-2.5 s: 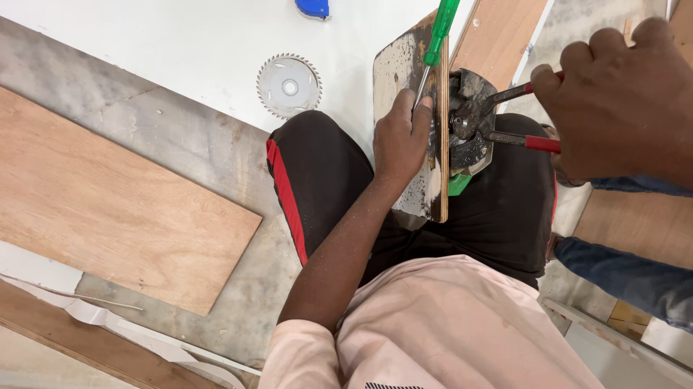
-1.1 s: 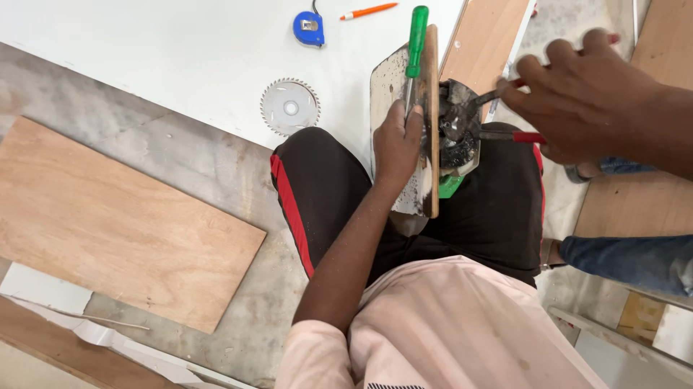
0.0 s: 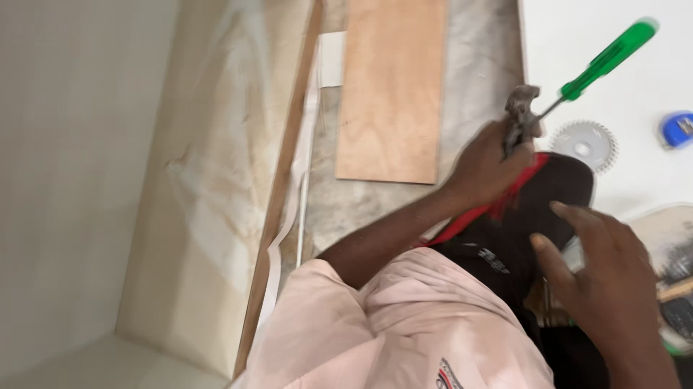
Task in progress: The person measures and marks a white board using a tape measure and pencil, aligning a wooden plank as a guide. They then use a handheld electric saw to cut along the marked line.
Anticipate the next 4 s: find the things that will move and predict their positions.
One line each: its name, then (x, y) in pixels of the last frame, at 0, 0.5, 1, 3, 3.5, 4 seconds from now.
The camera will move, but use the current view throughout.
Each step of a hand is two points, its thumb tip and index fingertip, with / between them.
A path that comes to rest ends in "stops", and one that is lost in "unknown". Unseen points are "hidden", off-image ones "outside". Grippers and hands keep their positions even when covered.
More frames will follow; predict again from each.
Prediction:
red-handled pincers: (518, 135) (261, 184) (218, 204) (226, 203) stops
green-handled screwdriver: (579, 83) (267, 141) (214, 176) (196, 193) stops
loose round saw blade: (583, 148) (583, 148) (583, 148) (233, 240) (199, 288) (205, 281)
left hand: (526, 149)/(529, 131) (278, 173)/(256, 171) (247, 191)/(196, 191) (235, 256)/(244, 248) (226, 271)/(214, 283) (254, 222)/(236, 218)

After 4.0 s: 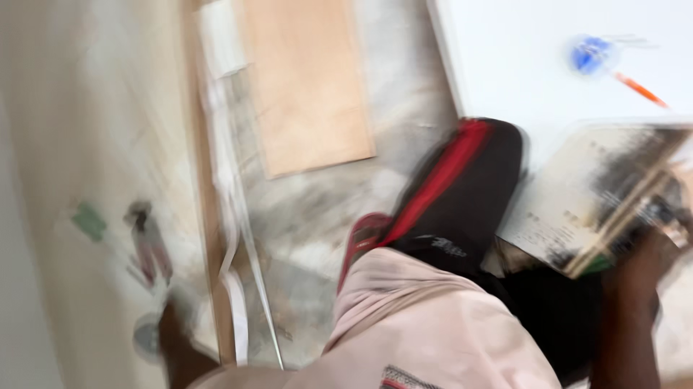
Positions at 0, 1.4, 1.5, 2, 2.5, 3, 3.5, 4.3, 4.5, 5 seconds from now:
green handheld circular saw: hidden (639, 218) (632, 209) (615, 190) (668, 241) outside (685, 316) outside outside outside
left hand: (188, 251)/(165, 253) (592, 222)/(609, 192) (587, 215)/(600, 187) (532, 200)/(534, 180) (564, 238)/(611, 199) (609, 288)/(639, 257) (589, 303)/(577, 291) outside outside (584, 280)/(609, 259)

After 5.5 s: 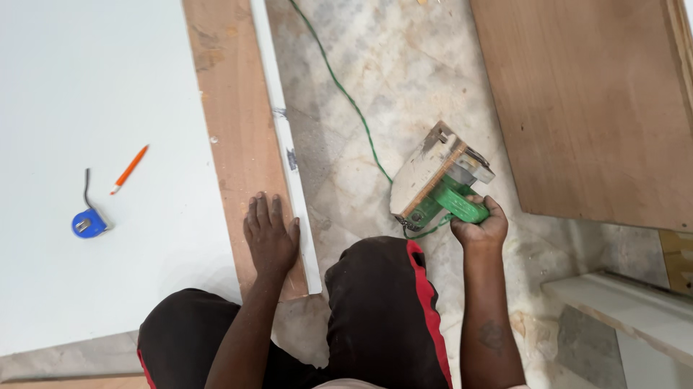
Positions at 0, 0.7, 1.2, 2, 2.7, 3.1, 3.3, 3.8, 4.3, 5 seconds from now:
green handheld circular saw: (439, 182) (448, 205) (446, 202) (408, 240) stops
left hand: (296, 221)/(274, 197) (300, 222)/(275, 195) (296, 221)/(274, 197) (277, 227)/(269, 198) (270, 242)/(265, 212) (277, 240)/(269, 212) (276, 240)/(268, 211) (275, 240)/(268, 211) (274, 239)/(267, 212) (246, 222)/(248, 202)
right hand: (486, 199)/(482, 199) (460, 243)/(447, 232) (456, 231)/(441, 222) (395, 301)/(405, 301) (365, 377)/(368, 379) outside outside outside outside (264, 298)/(266, 248)

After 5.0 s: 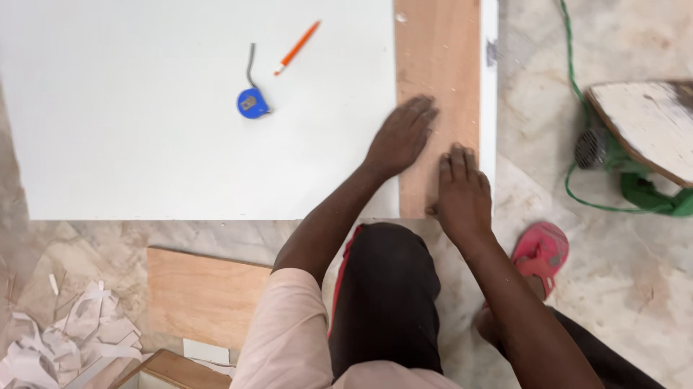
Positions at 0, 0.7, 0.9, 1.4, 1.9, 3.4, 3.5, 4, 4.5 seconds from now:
long wooden guide plank: (437, 81) (437, 81) (437, 81) (434, 88) (433, 96) (428, 93) (429, 86) (428, 70) (422, 70)
left hand: (416, 124)/(423, 101) (316, 108)/(306, 87) (395, 168)/(387, 133) (411, 186)/(407, 150) (416, 193)/(411, 155) stops
right hand: (429, 211)/(446, 155) (432, 206)/(448, 153) (433, 208)/(450, 155) (462, 201)/(488, 191) (463, 201)/(477, 192) (470, 205)/(488, 199) (470, 206)/(485, 202) (464, 208)/(479, 213) (465, 208)/(483, 217)

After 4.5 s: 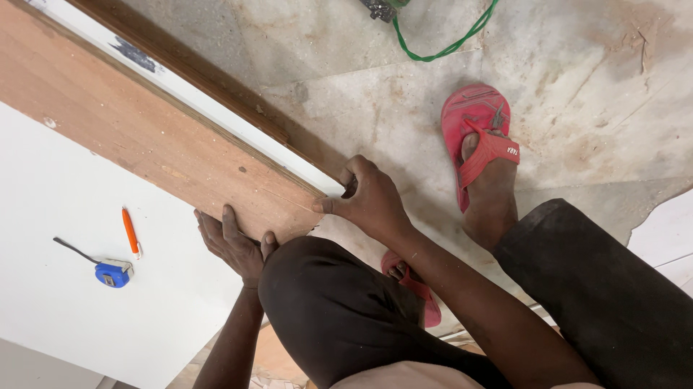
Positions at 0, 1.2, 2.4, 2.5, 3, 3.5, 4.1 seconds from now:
long wooden guide plank: (135, 135) (175, 200) (113, 263) stops
orange pencil: (131, 231) (131, 231) (159, 245) (161, 245) (158, 248) (150, 246) (289, 239)
left hand: (270, 233)/(226, 208) (190, 235)/(147, 236) (165, 259)/(158, 259) (167, 260)/(160, 260) (163, 263)/(158, 261) (159, 263)/(155, 259) (261, 287)/(250, 262)
right hand: (314, 210)/(349, 185) (320, 201)/(325, 183) (334, 209)/(282, 182) (332, 198)/(282, 171) (315, 149)/(263, 117) (319, 248)/(352, 240) (288, 252)/(283, 238)

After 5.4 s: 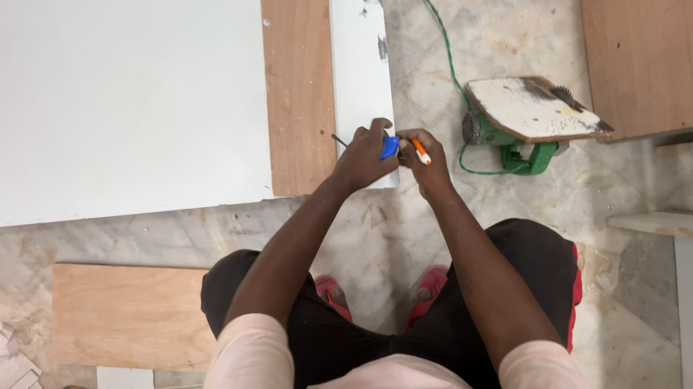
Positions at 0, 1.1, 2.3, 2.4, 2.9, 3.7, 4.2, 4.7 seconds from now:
blue tape measure: (388, 147) hidden (338, 172) stops
left hand: (394, 160)/(388, 125) (352, 148)/(349, 147) (353, 154)/(350, 154) stops
right hand: (400, 143)/(396, 138) (407, 148)/(407, 143) (400, 147)/(401, 146) (397, 153)/(398, 150) stops

